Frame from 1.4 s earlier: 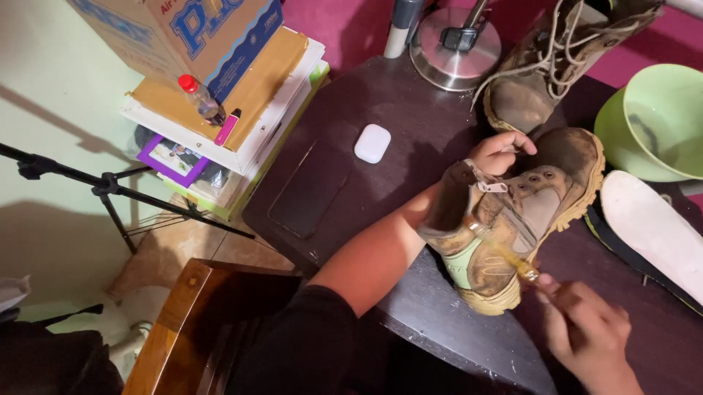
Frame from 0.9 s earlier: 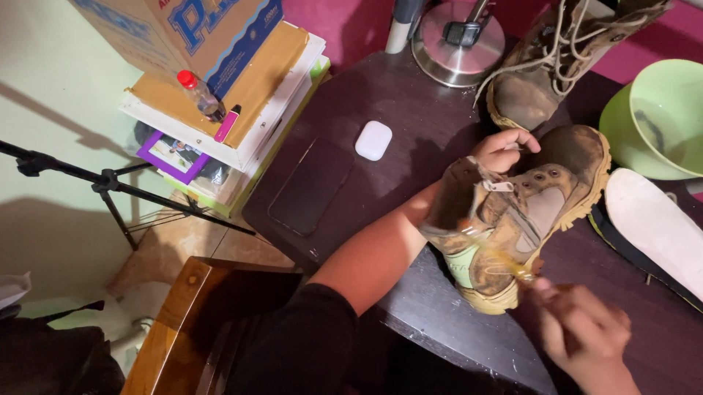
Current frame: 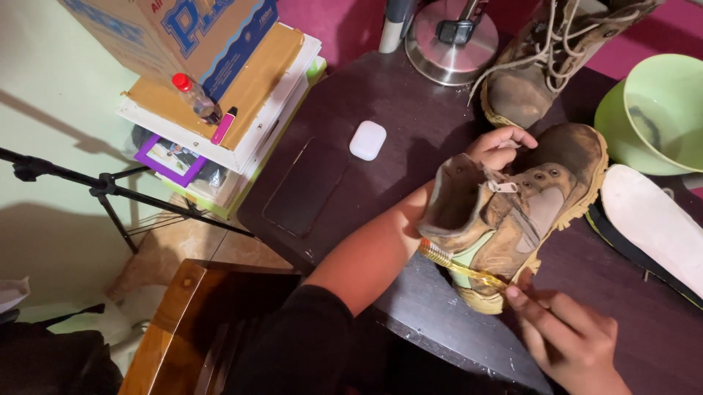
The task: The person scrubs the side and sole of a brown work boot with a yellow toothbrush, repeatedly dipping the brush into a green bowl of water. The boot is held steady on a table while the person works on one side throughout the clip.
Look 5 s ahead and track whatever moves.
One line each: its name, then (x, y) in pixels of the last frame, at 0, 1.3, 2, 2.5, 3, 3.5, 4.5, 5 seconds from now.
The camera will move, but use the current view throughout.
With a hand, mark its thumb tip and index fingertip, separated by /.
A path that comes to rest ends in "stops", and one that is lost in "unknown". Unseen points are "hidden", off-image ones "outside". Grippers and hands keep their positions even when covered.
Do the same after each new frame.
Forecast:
yellow toothbrush: (479, 275) (505, 283) (527, 267) (493, 277) (495, 274) (521, 265) (509, 265) (479, 277)
right hand: (515, 300)/(513, 295) (557, 306)/(550, 303) (566, 277)/(553, 259) (540, 299)/(535, 282) (547, 297)/(536, 284) (569, 285)/(558, 276) (557, 291)/(551, 281) (510, 306)/(515, 295)

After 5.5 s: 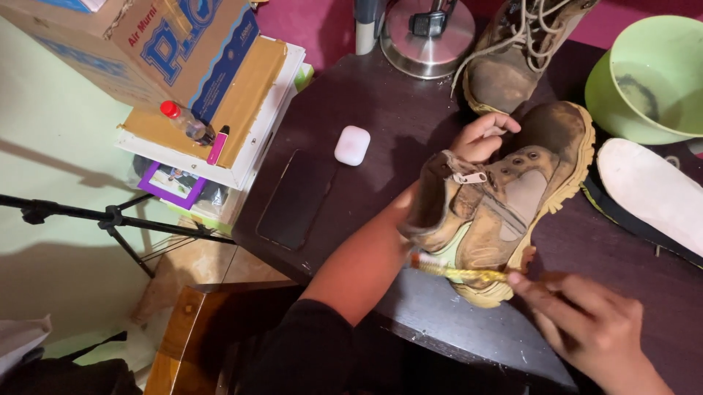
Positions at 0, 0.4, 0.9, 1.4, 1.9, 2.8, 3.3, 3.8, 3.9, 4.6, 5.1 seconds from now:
yellow toothbrush: (475, 274) (492, 275) (474, 258) (512, 247) (492, 245) (505, 251) (483, 265) (471, 269) (472, 270) (505, 261) (508, 261)
right hand: (518, 295)/(514, 283) (539, 286)/(541, 279) (510, 257)/(518, 258) (536, 247)/(544, 227) (520, 247)/(515, 226) (541, 280)/(546, 284) (517, 301)/(518, 286) (509, 294)/(507, 281) (508, 294)/(510, 281) (543, 289)/(544, 279) (544, 294)/(548, 292)

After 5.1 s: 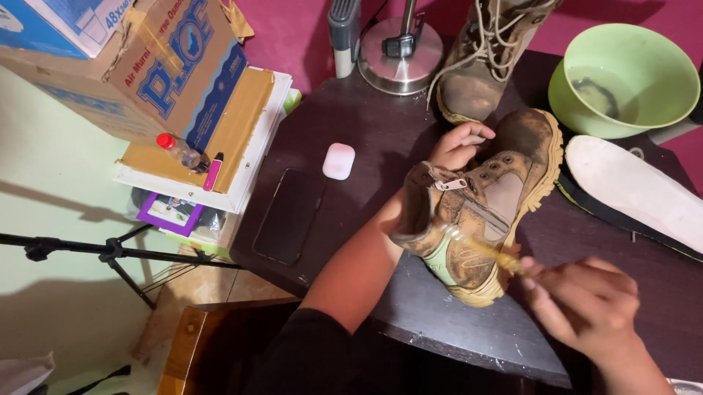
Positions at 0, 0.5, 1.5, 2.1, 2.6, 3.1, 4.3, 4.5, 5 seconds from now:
yellow toothbrush: (491, 252) (499, 260) (518, 258) (512, 245) (510, 240) (503, 246) (520, 234) (497, 253) (531, 229)
right hand: (526, 279)/(530, 278) (547, 284)/(536, 277) (537, 259)/(540, 247) (529, 244)/(529, 239) (537, 239)/(536, 237) (533, 251)/(530, 239) (546, 245)/(543, 241) (537, 258)/(527, 249) (570, 239)/(570, 238)

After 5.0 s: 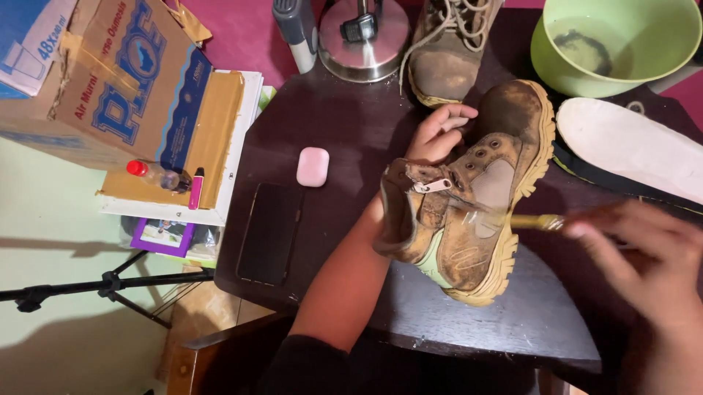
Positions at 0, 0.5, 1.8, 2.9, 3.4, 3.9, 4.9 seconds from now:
yellow toothbrush: (525, 222) (532, 223) (558, 221) (540, 220) (501, 259) (504, 247) (515, 236)
right hand: (570, 229)/(569, 227) (578, 197)/(579, 215) (590, 180)/(610, 209) (575, 204)/(597, 210) (525, 262)/(533, 248) (528, 250)/(544, 237) (538, 243)/(547, 234)

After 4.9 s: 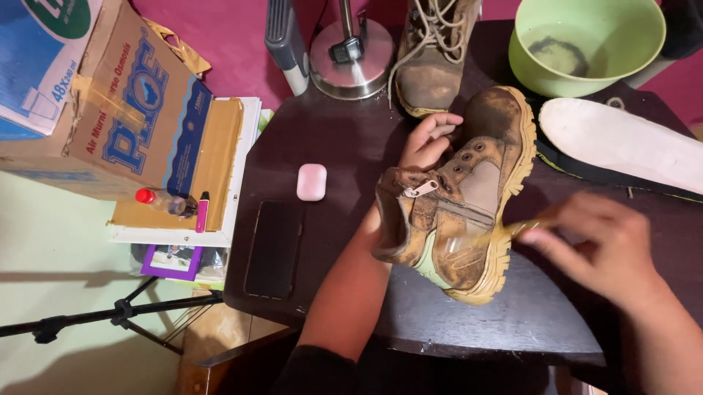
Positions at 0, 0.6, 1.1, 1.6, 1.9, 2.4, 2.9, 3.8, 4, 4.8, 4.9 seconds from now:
yellow toothbrush: (502, 234) (516, 209) (506, 214) (499, 247) (508, 264) (521, 249) (530, 249) (499, 267) (537, 237) (496, 239) (495, 239)
right hand: (523, 239)/(532, 230) (544, 213)/(555, 211) (534, 221)/(544, 218) (525, 254)/(523, 242) (526, 264)/(537, 251) (539, 245)/(559, 237) (544, 254)/(576, 233) (503, 281)/(527, 253) (546, 239)/(580, 216) (532, 244)/(530, 239) (532, 242)/(528, 235)

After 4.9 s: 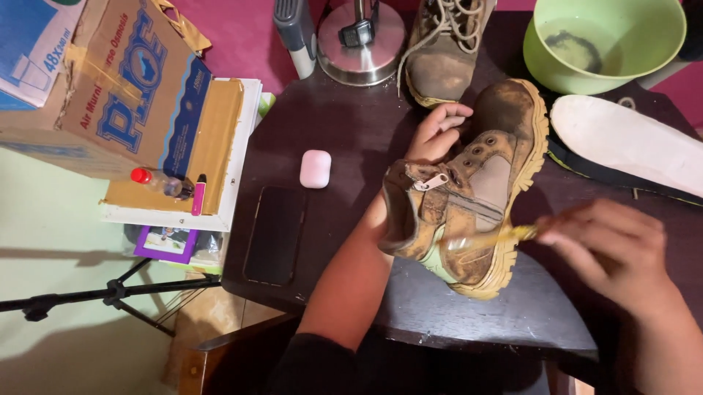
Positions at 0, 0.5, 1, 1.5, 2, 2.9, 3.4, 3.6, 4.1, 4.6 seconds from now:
yellow toothbrush: (505, 236) (507, 243) (512, 235) (515, 227) (518, 218) (520, 205) (511, 242) (554, 211) (511, 236) (539, 205)
right hand: (543, 241)/(540, 234) (541, 241)/(537, 227) (546, 235)/(540, 231) (551, 228)/(545, 222) (545, 223)/(543, 219) (544, 218)/(533, 205) (535, 230)/(546, 235) (586, 196)/(587, 207) (535, 230)/(546, 232) (571, 198)/(587, 216)

